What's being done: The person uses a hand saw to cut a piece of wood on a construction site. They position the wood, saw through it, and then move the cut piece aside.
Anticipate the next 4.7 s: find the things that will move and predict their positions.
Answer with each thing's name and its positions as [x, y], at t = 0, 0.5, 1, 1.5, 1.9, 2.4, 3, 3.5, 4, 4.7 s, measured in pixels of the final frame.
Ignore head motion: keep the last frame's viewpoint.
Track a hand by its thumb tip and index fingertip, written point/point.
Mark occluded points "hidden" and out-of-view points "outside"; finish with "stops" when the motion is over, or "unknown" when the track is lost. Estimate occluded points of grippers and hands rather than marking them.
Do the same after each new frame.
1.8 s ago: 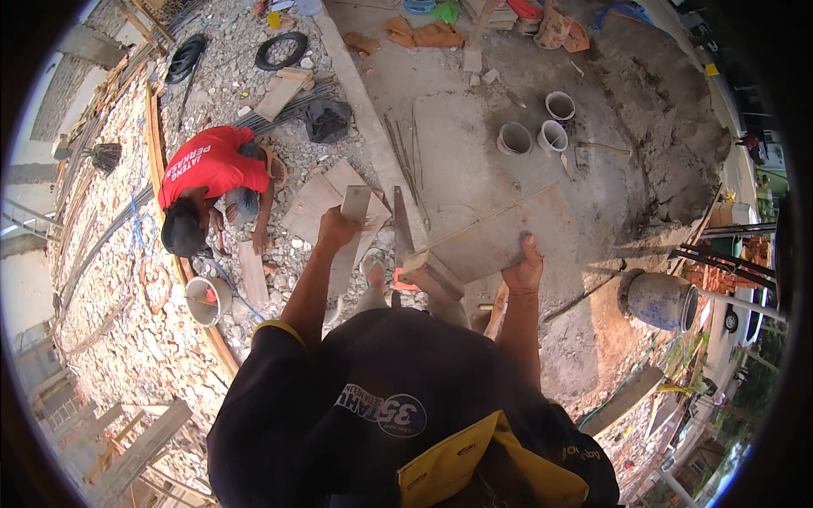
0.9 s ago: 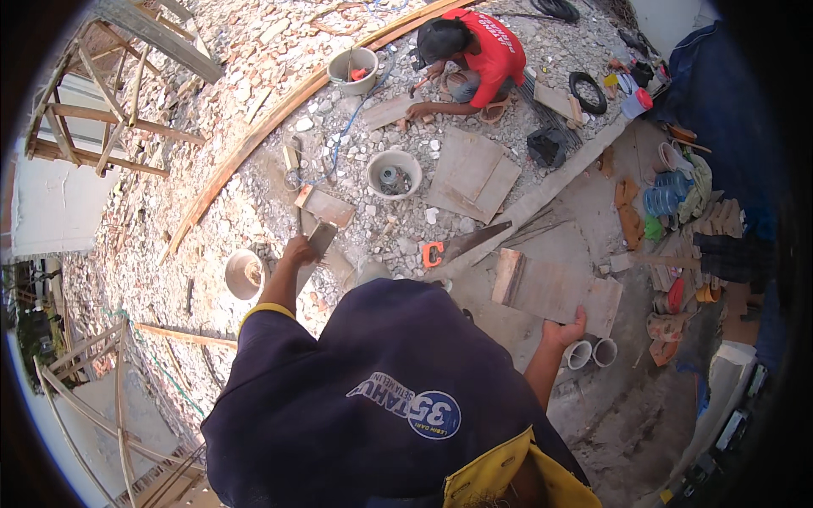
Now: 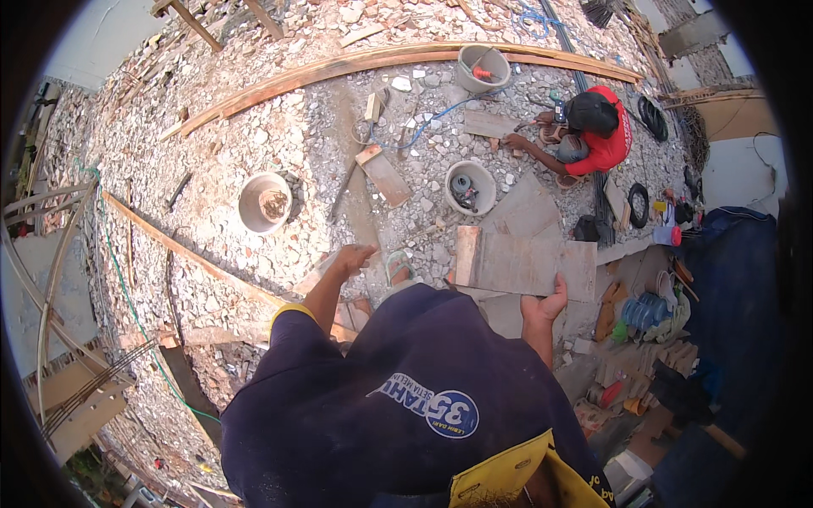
plywood panel with a pale wood block: [525, 264] [493, 234] [445, 220] [439, 204] [400, 197] [393, 199] [390, 198] [386, 195] [392, 206] [458, 271]
plywood panel with a reddish wood block: [382, 175] [382, 175] [382, 175] [382, 175] [382, 175] [382, 175] [382, 175] [382, 175] [373, 168] [489, 255]
left hand: [373, 247]/[369, 250] [412, 204]/[425, 202] [381, 181]/[387, 183] [344, 201]/[341, 207] [345, 256]/[332, 258] [337, 258]/[327, 257] [333, 258]/[325, 256] [326, 258]/[316, 257] [326, 249]/[311, 253] [327, 231]/[310, 230]
right hand: [560, 274]/[551, 258] [532, 233]/[519, 219] [508, 209]/[497, 204] [471, 214]/[471, 214] [426, 212]/[429, 212] [391, 217]/[408, 200] [376, 202]/[390, 179] [374, 201]/[386, 176] [375, 209]/[387, 187] [453, 258]/[475, 278]

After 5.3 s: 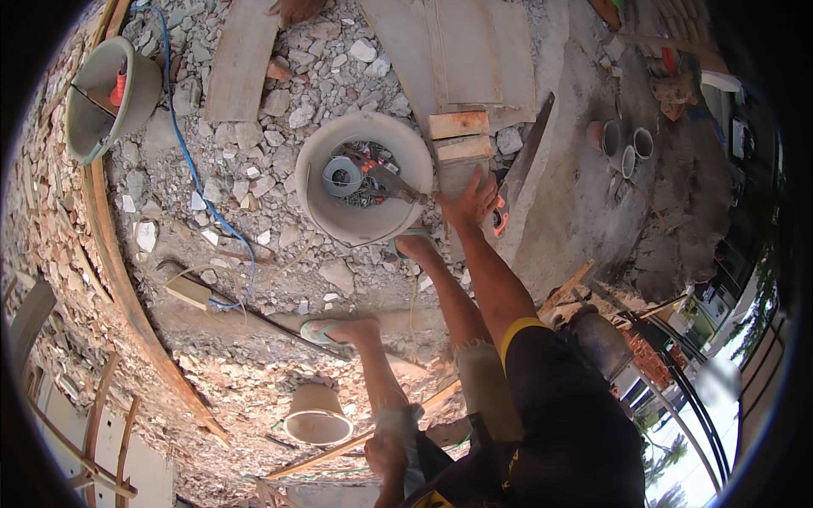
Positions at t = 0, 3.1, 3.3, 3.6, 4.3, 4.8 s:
plywood panel with a reddish wood block: [460, 132] [445, 139] stops
plywood panel with a long dark batten: [241, 61] [241, 61] [241, 61] [241, 61] [377, 108] [412, 132]
right hand: [438, 197]/[481, 166] [505, 307]/[507, 291] [596, 232]/[598, 208] unknown

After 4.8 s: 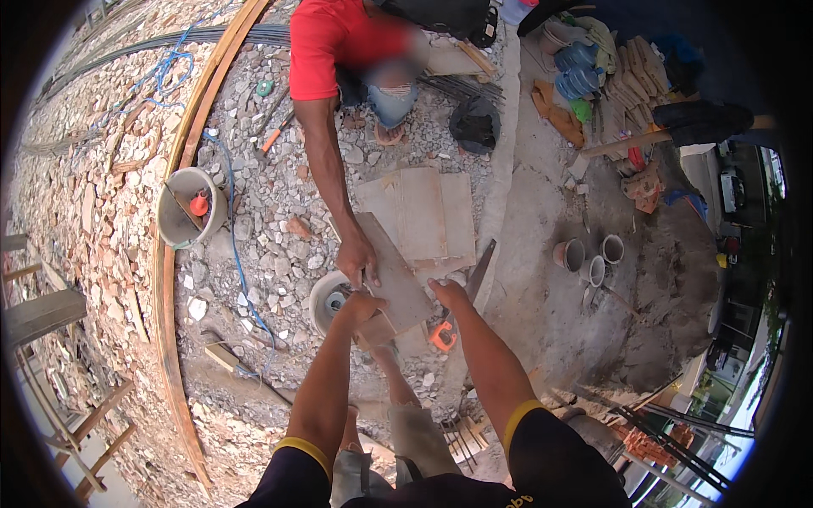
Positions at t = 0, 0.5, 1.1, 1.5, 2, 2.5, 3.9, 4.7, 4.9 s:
plywood panel with a long dark batten: [387, 276] [378, 332] [345, 381] [332, 390] [337, 432] [311, 447] [279, 443] [300, 462] [315, 469]
left hand: [386, 303]/[378, 302] [386, 361]/[383, 364] [347, 413]/[333, 399] [351, 448]/[316, 405] [337, 469]/[312, 435] outside/[276, 495] [235, 471]/[231, 453] [273, 492]/[264, 485] outside
right hand: [424, 277]/[442, 277] [426, 348]/[422, 348] [381, 405]/[382, 388] [368, 411]/[385, 374] [368, 400]/[375, 374] [340, 429]/[354, 385] [428, 492]/[441, 483] [441, 440]/[445, 439] [439, 399]/[443, 397]

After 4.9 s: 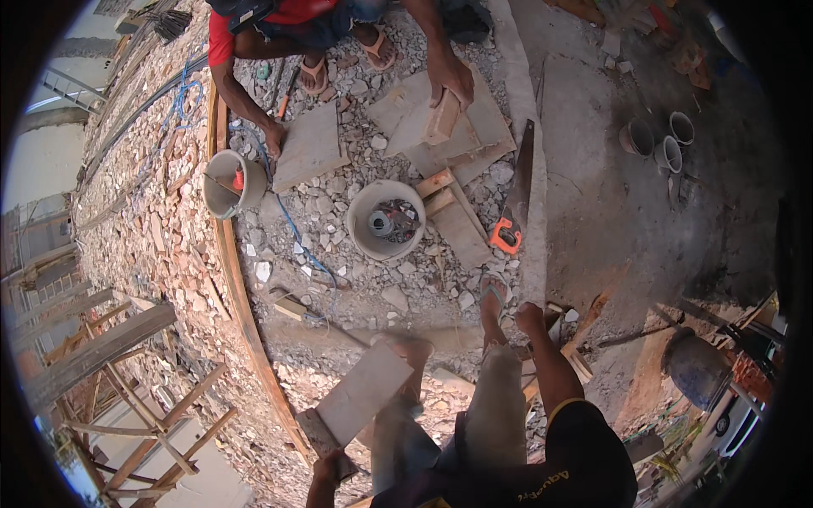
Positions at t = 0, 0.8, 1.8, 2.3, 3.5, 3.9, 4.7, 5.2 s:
plywood panel with a long dark batten: [358, 398] [355, 350] [282, 421] [307, 372] [529, 292] [541, 247] [524, 223] [526, 223]
hand saw with an orange handle: [516, 196] [539, 222] [472, 347] [446, 426] [551, 495] [548, 425] [540, 351] [539, 354]
left hand: [342, 452]/[337, 453] [333, 418]/[343, 416] [287, 426]/[276, 424] [270, 401]/[282, 394] [521, 306]/[515, 303] [525, 295]/[519, 287] [515, 271]/[512, 263] [516, 267]/[524, 255]
right hand: [515, 313]/[521, 310] [536, 262]/[544, 255] [492, 381]/[505, 379] [482, 460]/[487, 457] [491, 504]/[485, 503] [486, 455]/[482, 455] [495, 364]/[494, 364] [492, 366]/[492, 367]

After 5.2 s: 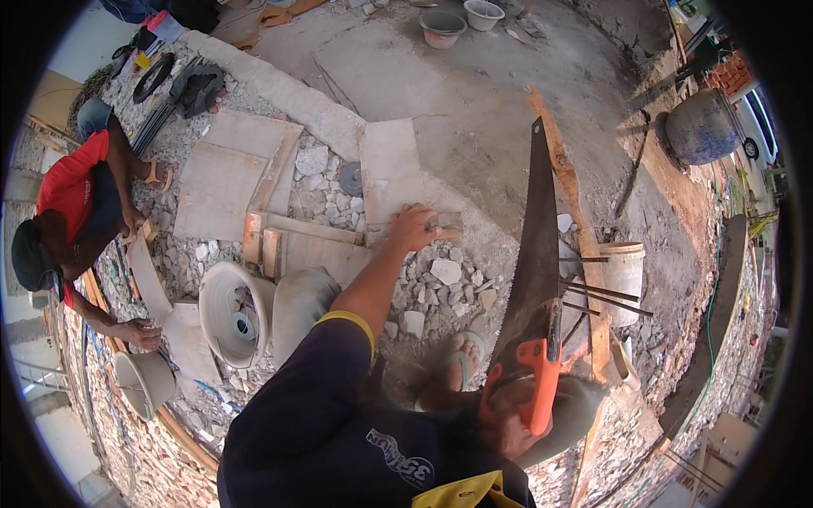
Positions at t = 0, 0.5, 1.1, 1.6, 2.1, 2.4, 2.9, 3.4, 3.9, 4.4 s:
plywood panel with a long dark batten: [395, 180] [368, 170] [370, 172] [374, 179] [403, 151] [403, 150] [405, 144] [412, 143] stops
hand saw with an orange handle: [536, 290] [502, 273] [511, 262] [527, 276] [505, 298] [473, 288] [442, 245] [449, 246] [444, 240] [437, 259]
short brown wood offcut: hidden hidden [391, 251] [419, 294] stops
left hand: [437, 234]/[434, 213] [397, 171]/[396, 171] [398, 208]/[396, 221] [410, 231]/[417, 210] [392, 205]/[411, 197] [394, 203]/[416, 194] [414, 204]/[428, 186] [429, 191]/[427, 180] stops
right hand: [492, 380]/[494, 380] [491, 374]/[494, 372] [487, 371]/[490, 371] [499, 375]/[504, 364] [486, 393]/[489, 387] [461, 372]/[466, 368] [440, 328]/[441, 320] [437, 326]/[452, 312] [432, 318]/[451, 287] [421, 314]/[449, 279]

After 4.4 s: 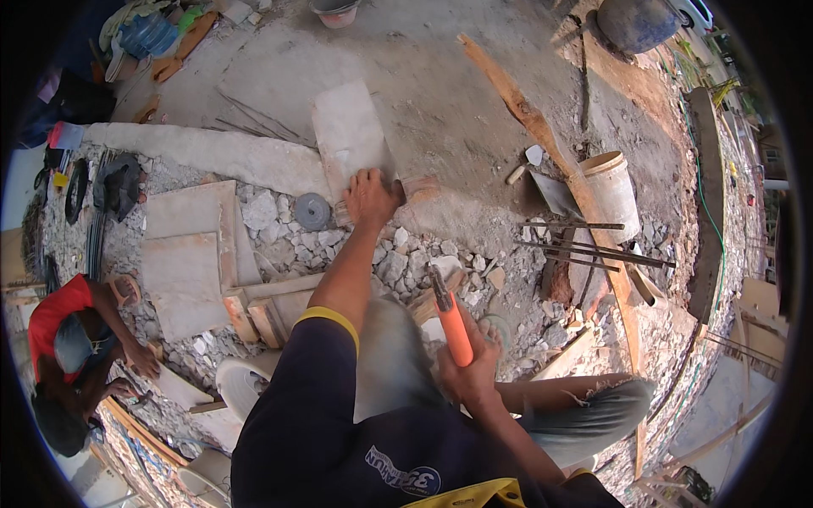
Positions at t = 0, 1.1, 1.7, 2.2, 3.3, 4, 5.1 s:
hand saw with an orange handle: [434, 276] [430, 237] [421, 231] [423, 240] [433, 239] [441, 247] [414, 178]
left hand: [395, 186]/[379, 178] [394, 206]/[389, 185] [381, 208]/[390, 182] [383, 216]/[393, 189] stops
right hand: [442, 338]/[455, 292] [449, 309]/[455, 286] [438, 305]/[447, 275] [444, 317]/[450, 290] [450, 310]/[452, 293] [449, 301]/[453, 289] [440, 261]/[438, 250]

